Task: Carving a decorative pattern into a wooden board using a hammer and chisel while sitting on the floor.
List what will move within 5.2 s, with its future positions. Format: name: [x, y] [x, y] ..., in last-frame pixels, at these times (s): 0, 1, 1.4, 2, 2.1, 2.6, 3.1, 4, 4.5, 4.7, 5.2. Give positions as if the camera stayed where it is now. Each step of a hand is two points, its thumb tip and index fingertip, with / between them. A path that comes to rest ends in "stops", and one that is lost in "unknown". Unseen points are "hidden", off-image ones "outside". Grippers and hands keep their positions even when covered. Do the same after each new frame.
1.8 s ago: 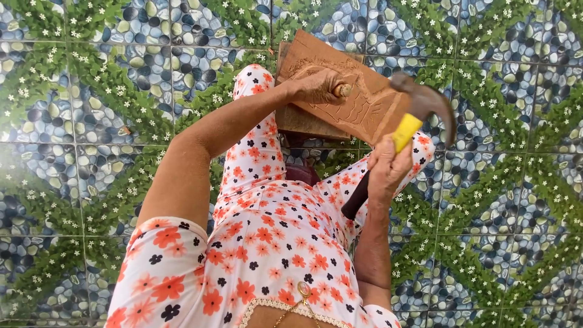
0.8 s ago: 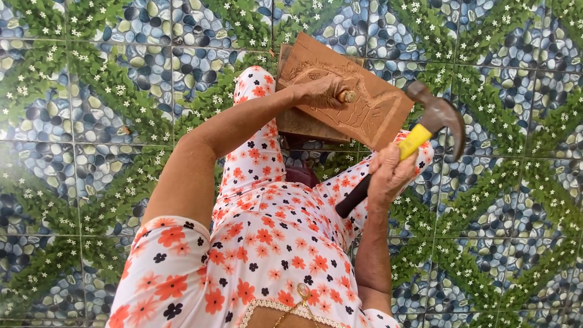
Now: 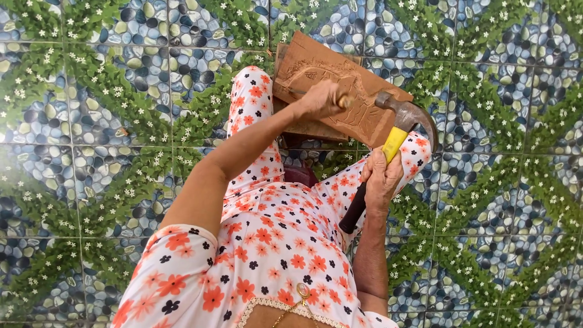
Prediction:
claw hammer with yellow and black handle: [393, 146] [385, 140] [379, 140] [375, 128] [368, 126] [337, 130] [342, 133] [399, 145] [399, 151] [388, 152] [367, 135]
chisel with wooden handle: [324, 97] [306, 70] [305, 69] [312, 85] [315, 87] [306, 87] [307, 89] [316, 92] [290, 66] [292, 68] [312, 89]
left hand: [349, 114]/[340, 112] [333, 75]/[311, 79] [332, 74]/[310, 79] [332, 91]/[323, 91] [332, 96]/[323, 93] [327, 94]/[324, 89] [328, 97]/[321, 90] [330, 103]/[322, 96] [316, 68]/[299, 75] [318, 69]/[299, 76] [331, 95]/[317, 92]
right hand: [380, 150]/[374, 157] [372, 147]/[368, 150] [367, 147]/[363, 149] [362, 135]/[359, 136] [358, 132]/[355, 130] [331, 138]/[335, 133] [337, 140]/[339, 134] [385, 150]/[375, 155] [383, 157]/[380, 158] [390, 158]/[370, 158] [356, 145]/[359, 138]

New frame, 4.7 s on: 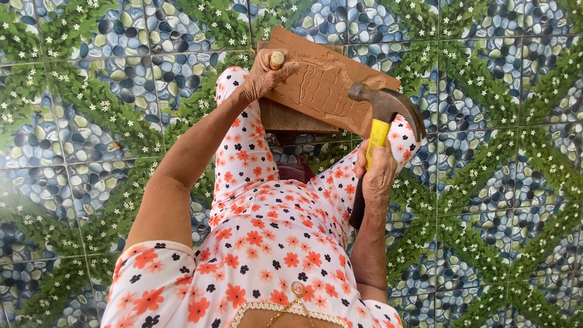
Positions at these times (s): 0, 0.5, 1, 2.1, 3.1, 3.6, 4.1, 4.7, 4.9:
claw hammer with yellow and black handle: [378, 141] [356, 126] [375, 128] [375, 133] [399, 137] [377, 137] [385, 137] [361, 134] [372, 133]
chisel with wooden handle: [274, 66] [297, 85] [301, 84] [308, 93] [310, 94] [311, 96] [309, 106] [306, 90] [308, 92]
left hand: [300, 64]/[282, 73] [318, 89]/[303, 87] [317, 89]/[310, 85] [330, 97]/[328, 95] [330, 101]/[325, 97] [332, 101]/[327, 99] [334, 126]/[325, 114] [330, 94]/[322, 90] [332, 96]/[324, 92]
right hand: [381, 147]/[361, 149] [346, 138]/[349, 130] [363, 138]/[357, 132] [365, 140]/[358, 147] [384, 142]/[377, 144] [367, 143]/[360, 145] [373, 143]/[369, 150] [351, 142]/[347, 144] [362, 140]/[356, 143]

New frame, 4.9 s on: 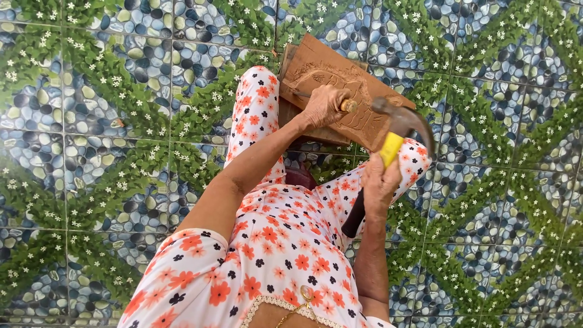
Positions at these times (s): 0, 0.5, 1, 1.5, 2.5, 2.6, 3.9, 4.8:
claw hammer with yellow and black handle: [389, 150] [414, 156] [409, 156] [373, 149] [411, 156] [411, 157] [395, 122] [395, 99]
chisel with wooden handle: [328, 101] [328, 97] [328, 100] [327, 101] [326, 86] [320, 66] [298, 44] [295, 38]
left hand: [350, 108]/[343, 104] [349, 106]/[343, 102] [350, 106]/[345, 103] [348, 109]/[343, 105] [340, 78]/[335, 86] [342, 65]/[331, 74] [318, 41]/[311, 43] [315, 35]/[310, 36]
right hand: [378, 155]/[371, 158] [395, 159]/[383, 166] [388, 157]/[381, 159] [371, 156]/[366, 158] [396, 161]/[392, 164] [397, 160]/[392, 167] [383, 124]/[383, 124] [386, 99]/[389, 103]

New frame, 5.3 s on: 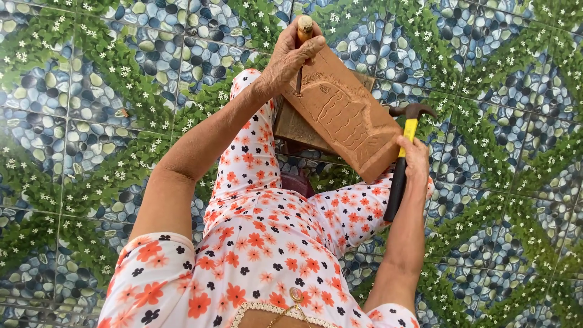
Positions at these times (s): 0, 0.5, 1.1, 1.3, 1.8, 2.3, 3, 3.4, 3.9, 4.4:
claw hammer with yellow and black handle: [407, 141] [388, 176] [381, 186] [381, 183] [375, 172] [376, 173] [395, 184] stops
chisel with wooden handle: [302, 49] [320, 51] [324, 55] [331, 57] [317, 57] [315, 47] [317, 50] [313, 37] [311, 56] [308, 57]
wooden board with fish carving: [340, 114] [334, 129] [334, 129] [335, 126] [328, 121] stops
left hand: [323, 39]/[319, 39] [337, 51]/[337, 39] [339, 62]/[341, 48] [344, 73]/[351, 49] [321, 36]/[326, 28] [320, 34]/[322, 22] [322, 35]/[326, 19] [319, 43]/[327, 21] [328, 59]/[321, 58] [325, 59]/[318, 59]
right hand: [397, 140]/[399, 138] [380, 171]/[380, 169] [371, 185]/[371, 190] [371, 182]/[372, 183] [367, 170]/[368, 171] [367, 172]/[370, 168] [384, 187]/[382, 188] stops

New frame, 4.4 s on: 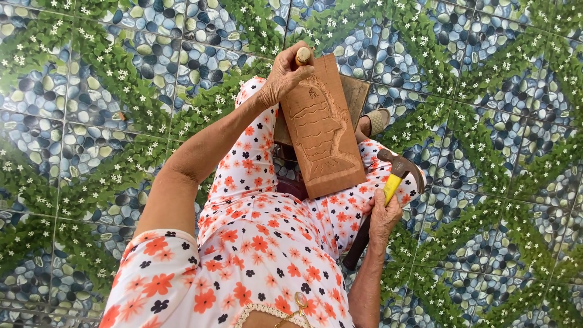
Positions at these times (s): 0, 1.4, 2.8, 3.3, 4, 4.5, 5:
claw hammer with yellow and black handle: [390, 190] [388, 174] [330, 97] [335, 93] [338, 95] [330, 90] [348, 81]
chisel with wooden handle: [300, 64] [302, 73] [296, 75] [297, 76] [296, 75] [295, 70] [296, 70]
left hand: [316, 66]/[310, 66] [316, 79]/[313, 72] [308, 81]/[310, 79] [310, 83]/[311, 81] [310, 80]/[311, 76] [307, 78]/[308, 75] [308, 75]/[305, 74]
right hand: [380, 189]/[375, 198] [378, 178]/[374, 182] [324, 109]/[331, 105] [325, 106]/[334, 98] [332, 107]/[338, 108] [324, 105]/[332, 106] [337, 94]/[342, 90]

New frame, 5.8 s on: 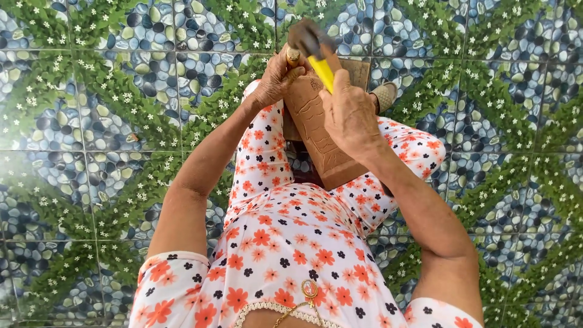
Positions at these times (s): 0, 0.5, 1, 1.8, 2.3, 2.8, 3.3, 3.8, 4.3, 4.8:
claw hammer with yellow and black handle: [325, 77] [331, 69] [322, 78] [364, 76] [380, 117] [377, 121] [378, 121] [375, 120] [337, 93] [328, 92]
chisel with wooden handle: [292, 61] [292, 61] [294, 66] [289, 57] [289, 53] [291, 57] [293, 58] [293, 60] [294, 71] [299, 74]
right hand: [320, 92]/[333, 87] [327, 87]/[337, 83] [321, 89]/[333, 83] [358, 91]/[356, 94] [371, 124]/[369, 131] [367, 129]/[367, 136] [369, 129]/[367, 133] [366, 128]/[365, 135] [333, 104]/[339, 104] [325, 103]/[334, 102]

